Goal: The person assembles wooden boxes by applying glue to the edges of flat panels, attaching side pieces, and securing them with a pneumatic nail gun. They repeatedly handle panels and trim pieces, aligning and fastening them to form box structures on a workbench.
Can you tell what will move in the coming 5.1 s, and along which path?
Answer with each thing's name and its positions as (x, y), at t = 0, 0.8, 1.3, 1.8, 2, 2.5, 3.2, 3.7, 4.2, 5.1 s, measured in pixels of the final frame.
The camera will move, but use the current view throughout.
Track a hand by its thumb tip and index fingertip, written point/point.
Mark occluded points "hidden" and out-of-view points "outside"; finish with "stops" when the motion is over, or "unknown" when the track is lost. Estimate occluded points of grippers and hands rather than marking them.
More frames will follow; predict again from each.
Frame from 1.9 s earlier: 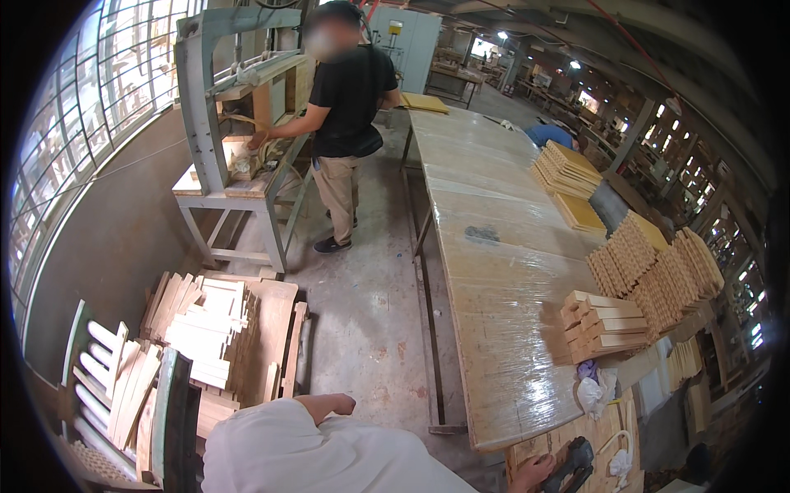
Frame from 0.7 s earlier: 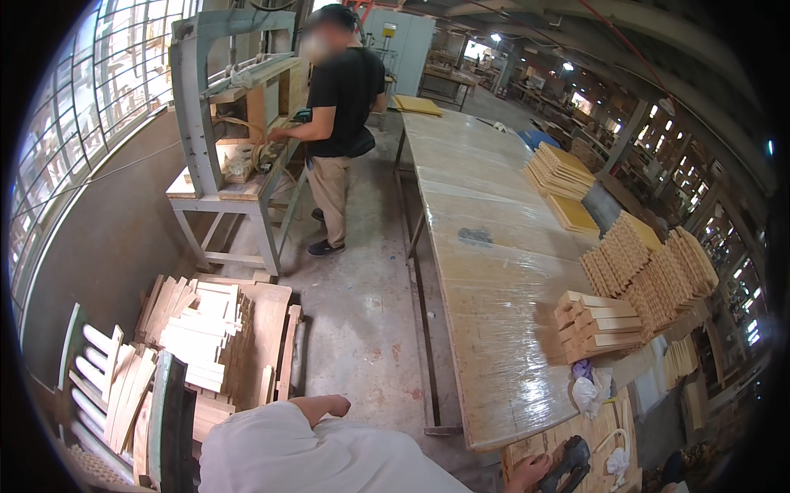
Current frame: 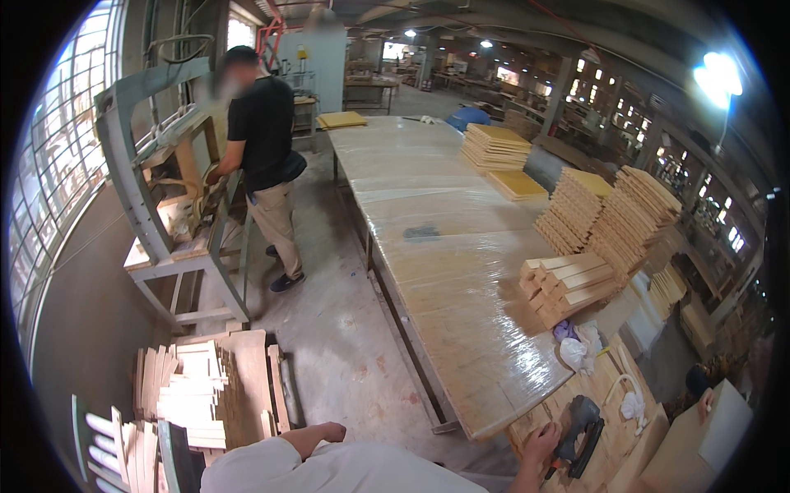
left hand: (346, 440)/(346, 438) (357, 438)/(355, 437) (377, 439)/(374, 437) (399, 436)/(394, 434) (400, 436)/(395, 434) (389, 446)/(384, 443) (383, 451)/(378, 447) (381, 454)/(376, 450) (377, 460)/(372, 455) (375, 468)/(370, 462)

